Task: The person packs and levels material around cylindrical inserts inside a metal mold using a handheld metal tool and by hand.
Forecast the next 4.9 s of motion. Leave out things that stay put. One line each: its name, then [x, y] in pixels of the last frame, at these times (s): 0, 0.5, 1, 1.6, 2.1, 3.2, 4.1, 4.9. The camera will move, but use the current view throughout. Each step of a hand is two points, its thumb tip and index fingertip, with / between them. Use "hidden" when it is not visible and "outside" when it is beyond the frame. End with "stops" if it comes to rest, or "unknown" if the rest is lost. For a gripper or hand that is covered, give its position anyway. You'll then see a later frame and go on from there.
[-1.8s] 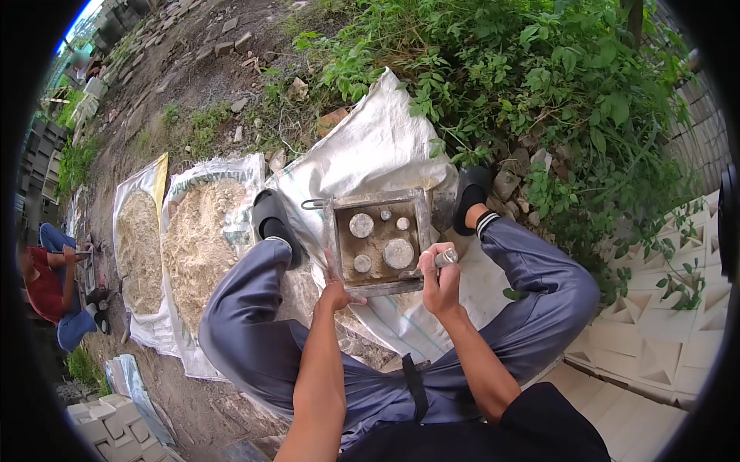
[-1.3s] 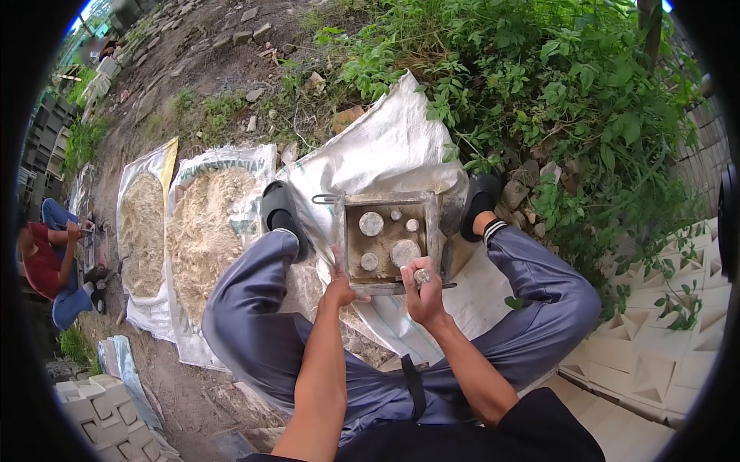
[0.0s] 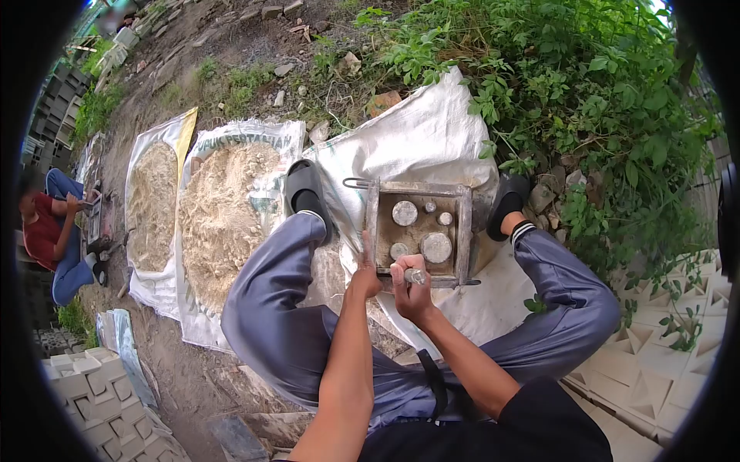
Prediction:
metal tamping rod with flat head: [412, 276] [428, 276] [447, 269] [488, 271] [471, 271] [424, 265] [541, 287] [525, 255]
left hand: [385, 290]/[358, 240] [389, 289]/[357, 236] [394, 292]/[358, 233] [393, 294]/[358, 235] [392, 291]/[360, 233] [391, 290]/[360, 234] [389, 292]/[382, 293] [417, 281]/[412, 275]
right hand: [397, 264]/[399, 268] [402, 265]/[409, 264] [430, 262]/[434, 264] [480, 260]/[480, 265] [459, 260]/[464, 266] [412, 258]/[416, 264] [536, 245]/[527, 248] [525, 224]/[516, 224]

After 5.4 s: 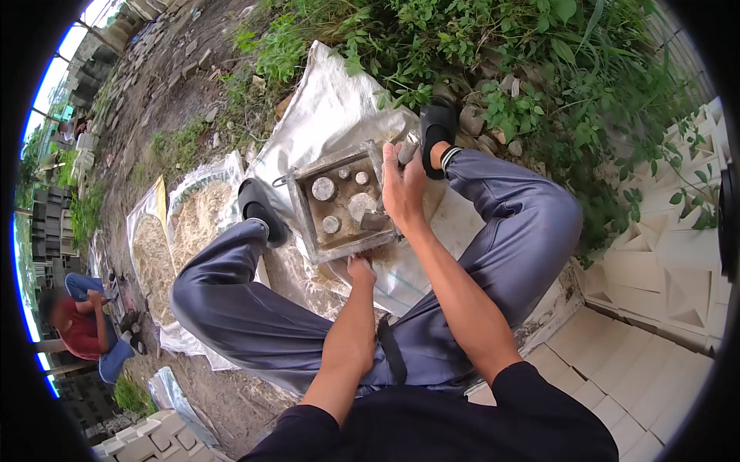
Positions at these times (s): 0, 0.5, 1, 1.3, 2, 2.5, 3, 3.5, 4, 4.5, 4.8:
metal tamping rod with flat head: [393, 185] [413, 187] [425, 169] [434, 203] [426, 230] [419, 220] stops
left hand: [356, 251]/[355, 243] [340, 242]/[343, 236] [355, 240]/[361, 237] [363, 239]/[370, 238] [340, 253]/[345, 245] [338, 246]/[343, 239] [338, 244]/[344, 235] [343, 246]/[349, 243] [354, 257]/[347, 259] [382, 261]/[358, 254] [379, 259]/[369, 252]
right hand: [387, 145]/[391, 156] [404, 141]/[414, 137] [426, 128]/[434, 133] [434, 159]/[443, 162] [418, 197]/[430, 194] [374, 195]/[393, 183] [376, 189]/[388, 181] [375, 184]/[389, 179] [383, 194]/[394, 191] [400, 256]/[407, 235] [396, 252]/[406, 227]

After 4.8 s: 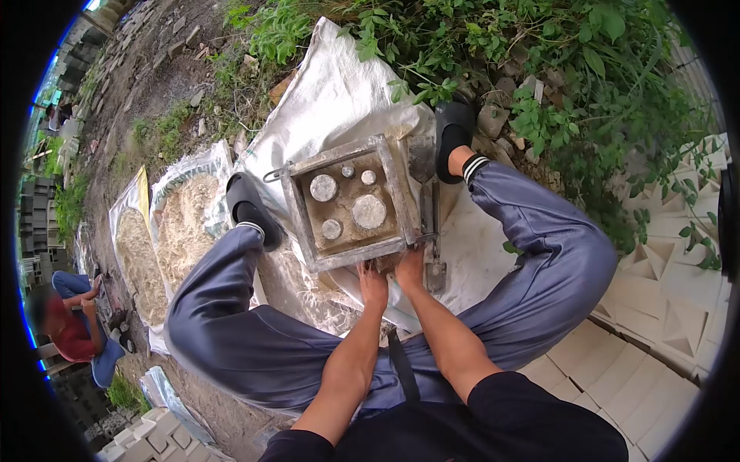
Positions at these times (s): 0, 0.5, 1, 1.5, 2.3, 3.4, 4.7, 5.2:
left hand: [384, 268]/[372, 259] [363, 266]/[360, 260] [361, 261]/[356, 254] [372, 263]/[387, 264] [343, 205]/[364, 192] [333, 206]/[330, 204] [333, 201]/[331, 200] [341, 220]/[335, 214]
right hand: [402, 260]/[414, 234] [380, 255]/[402, 242] [378, 263]/[383, 253] [367, 264]/[375, 271] [388, 190]/[350, 201] [375, 205]/[368, 186] [378, 213]/[370, 203] [374, 214]/[369, 201]

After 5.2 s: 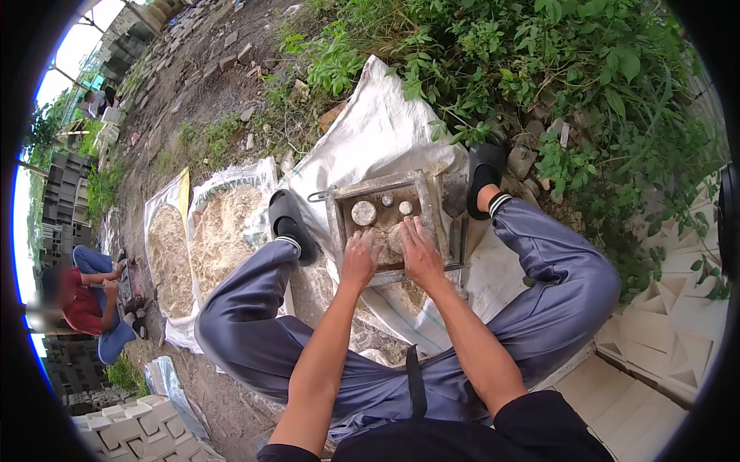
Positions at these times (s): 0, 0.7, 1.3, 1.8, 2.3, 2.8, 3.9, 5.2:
metal tamping rod with flat head: [461, 266] [461, 266] [461, 266] [461, 269] [464, 264] [399, 236] [348, 276] [379, 257]
left hand: [377, 243]/[372, 237] [393, 269]/[387, 264] [367, 253]/[362, 243] [381, 247]/[367, 225] [358, 247]/[354, 230] [335, 245]/[318, 240] [339, 239]/[339, 245] [346, 241]/[340, 244]
right hand: [408, 241]/[405, 228] [447, 237]/[442, 233] [447, 258]/[449, 250] [456, 241]/[469, 230] [464, 226]/[472, 232] [434, 187]/[436, 188] [363, 263]/[377, 286] [388, 244]/[400, 268]

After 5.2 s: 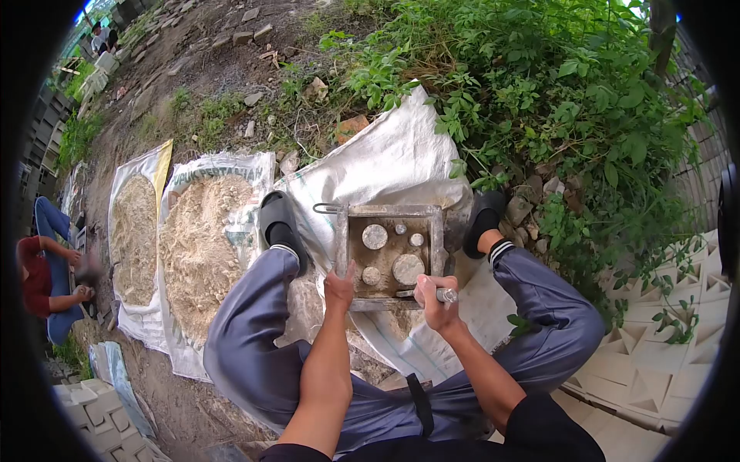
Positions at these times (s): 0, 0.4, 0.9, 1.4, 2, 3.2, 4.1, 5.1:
metal tamping rod with flat head: [430, 295] [410, 280] [409, 295] [403, 295] [377, 309] [471, 277] [460, 258] [532, 266]
left hand: [353, 262]/[341, 263] [353, 262]/[340, 265] [346, 260]/[340, 261] [342, 259]/[342, 262] [342, 258]/[344, 262] [361, 266]/[359, 253] [398, 293]/[390, 279] [416, 278]/[413, 256]
right hand: [425, 279]/[431, 302] [399, 269]/[403, 276] [412, 292]/[398, 291] [402, 289]/[390, 293] [374, 311]/[366, 305] [453, 263]/[453, 276] [439, 245]/[442, 261] [526, 224]/[521, 261]

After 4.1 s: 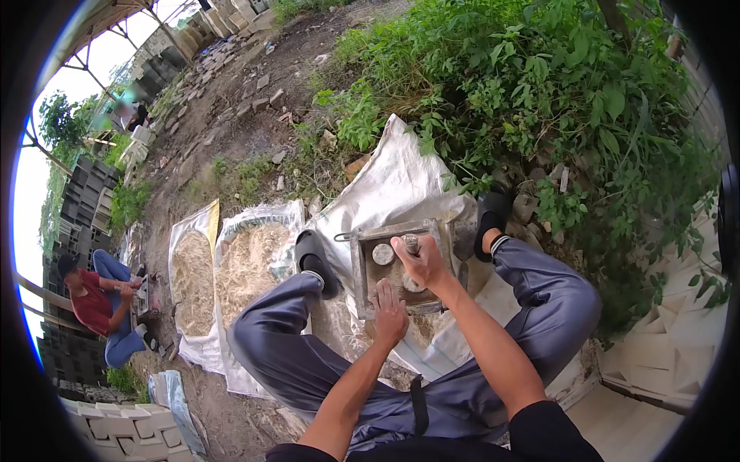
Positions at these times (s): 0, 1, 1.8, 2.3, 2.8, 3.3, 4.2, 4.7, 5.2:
metal tamping rod with flat head: [414, 252] [453, 244] [423, 261] [351, 278] [355, 279] [348, 283] [348, 284] [351, 283] [343, 271]
left hand: [402, 299]/[395, 287] [415, 283]/[409, 264] [363, 292]/[348, 284] [372, 292]/[366, 290] [350, 275]/[365, 288] [346, 277]/[360, 287] [350, 273]/[363, 288] stops
right hand: [393, 244]/[406, 258] [443, 209]/[450, 243] [414, 234]/[418, 257] [335, 249]/[351, 276] [342, 264]/[349, 272] [345, 282]/[346, 284] [342, 283]/[343, 284] [350, 284]/[348, 285] [345, 270]/[343, 272]

